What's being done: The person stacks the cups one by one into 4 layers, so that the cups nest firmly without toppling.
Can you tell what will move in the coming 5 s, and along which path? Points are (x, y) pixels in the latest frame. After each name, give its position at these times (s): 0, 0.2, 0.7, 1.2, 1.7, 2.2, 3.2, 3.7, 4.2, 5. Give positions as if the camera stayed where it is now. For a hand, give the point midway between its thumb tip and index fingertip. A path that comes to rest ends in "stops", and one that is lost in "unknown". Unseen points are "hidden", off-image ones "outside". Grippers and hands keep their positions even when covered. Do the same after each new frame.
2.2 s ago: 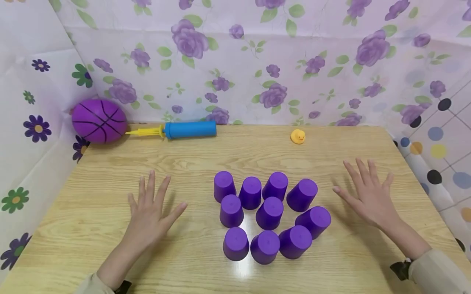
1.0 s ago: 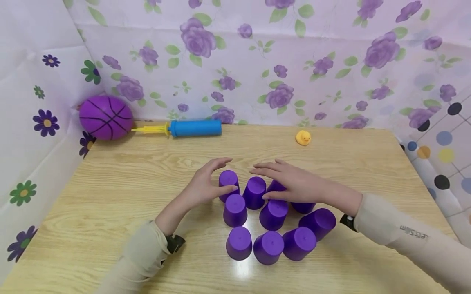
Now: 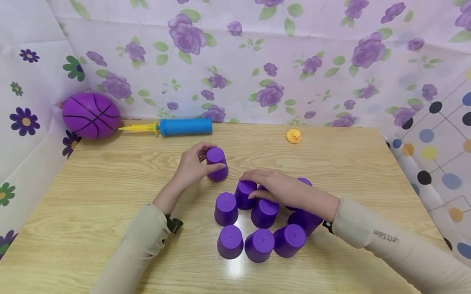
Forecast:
purple plastic cup: (246, 194) (246, 194) (246, 194) (246, 194) (246, 193) (249, 183) (250, 152) (241, 156) (236, 158) (231, 158)
left hand: (218, 156) (219, 151) (220, 149) (217, 147) (224, 181) (232, 197) (231, 200) (228, 205) stops
right hand: (241, 187) (241, 187) (241, 187) (242, 188) (241, 187) (250, 176) (251, 146) (241, 151) (236, 153) (232, 150)

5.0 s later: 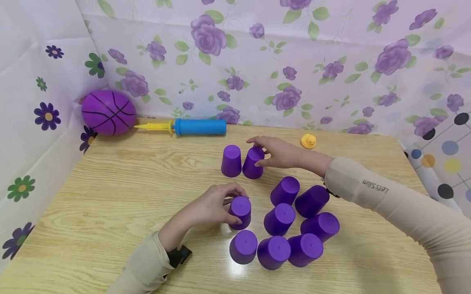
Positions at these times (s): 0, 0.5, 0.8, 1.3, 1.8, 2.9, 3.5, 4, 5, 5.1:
purple plastic cup: (254, 163) (274, 169) stops
purple plastic cup: (240, 212) (240, 212) (242, 212) (237, 195) (245, 175) (283, 149) (289, 157) (281, 164) (278, 164) (279, 161)
left hand: (240, 209) (242, 209) (244, 206) (236, 190) (244, 170) (282, 143) (291, 152) (284, 158) (282, 156) (286, 154)
right hand: (248, 153) (261, 153) (277, 163) (286, 180) (306, 184) (314, 193) (312, 194) (310, 195) (313, 191) (314, 190)

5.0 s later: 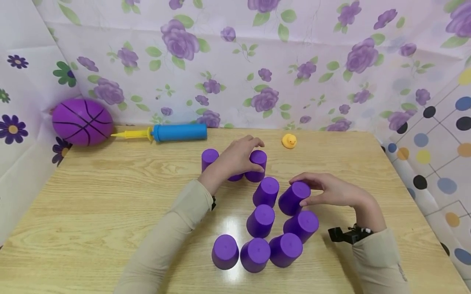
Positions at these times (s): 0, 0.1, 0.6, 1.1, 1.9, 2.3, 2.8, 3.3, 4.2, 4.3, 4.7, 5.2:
purple plastic cup: (294, 198) (295, 197) (299, 190) (299, 179) (283, 167) (279, 167) stops
purple plastic cup: (266, 192) (266, 192) (266, 192) (266, 191) (266, 191) (266, 192) (266, 192) (266, 192) (237, 158) (232, 152) (220, 143) (219, 143)
left hand: (261, 158) (264, 155) (276, 180) (271, 187) (268, 188) (268, 188) (267, 188) (268, 187) (236, 150) (229, 143) (218, 132) (219, 132)
right hand: (291, 191) (292, 189) (298, 183) (298, 172) (281, 158) (276, 160) (274, 161) (285, 160) (298, 202) (298, 207) (298, 217) (298, 218)

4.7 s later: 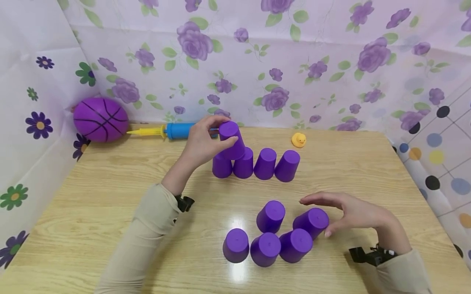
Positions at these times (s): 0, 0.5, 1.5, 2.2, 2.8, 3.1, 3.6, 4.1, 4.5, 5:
purple plastic cup: (311, 222) (311, 222) (312, 223) (312, 219) (320, 204) (317, 191) (302, 153) (273, 133) (262, 138) (257, 142)
left hand: (231, 130) (232, 130) (234, 131) (223, 142) (247, 226) (247, 230) (249, 241) (244, 245) (244, 243) (240, 246)
right hand: (308, 214) (308, 215) (307, 220) (307, 215) (315, 197) (312, 185) (297, 150) (270, 128) (259, 133) (253, 137)

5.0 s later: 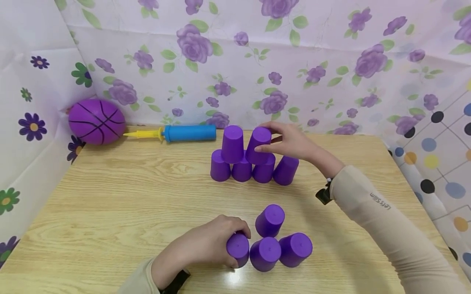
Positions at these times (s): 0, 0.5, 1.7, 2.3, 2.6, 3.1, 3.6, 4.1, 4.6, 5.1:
purple plastic cup: (258, 145) (256, 146) (270, 153) stops
purple plastic cup: (238, 249) (238, 248) (235, 227) (249, 191) (271, 168) (296, 138) (294, 141) (288, 145) stops
left hand: (240, 251) (239, 250) (236, 221) (248, 188) (267, 161) (297, 131) (300, 135) (294, 141) stops
right hand: (253, 140) (251, 139) (270, 201) (268, 217) stops

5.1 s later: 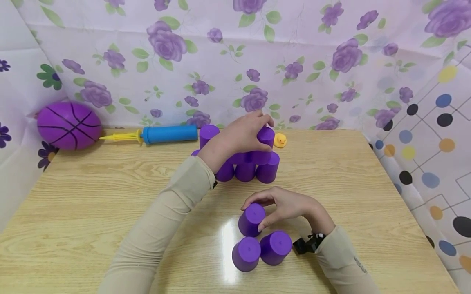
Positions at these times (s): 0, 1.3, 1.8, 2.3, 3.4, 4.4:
purple plastic cup: (252, 220) (260, 211) (281, 197) (312, 150) (256, 110) (250, 116)
left hand: (268, 138) (245, 218) (258, 242) (254, 254) (250, 253) (248, 253)
right hand: (248, 216) (258, 208) (278, 191) (309, 145) (250, 100) (243, 105)

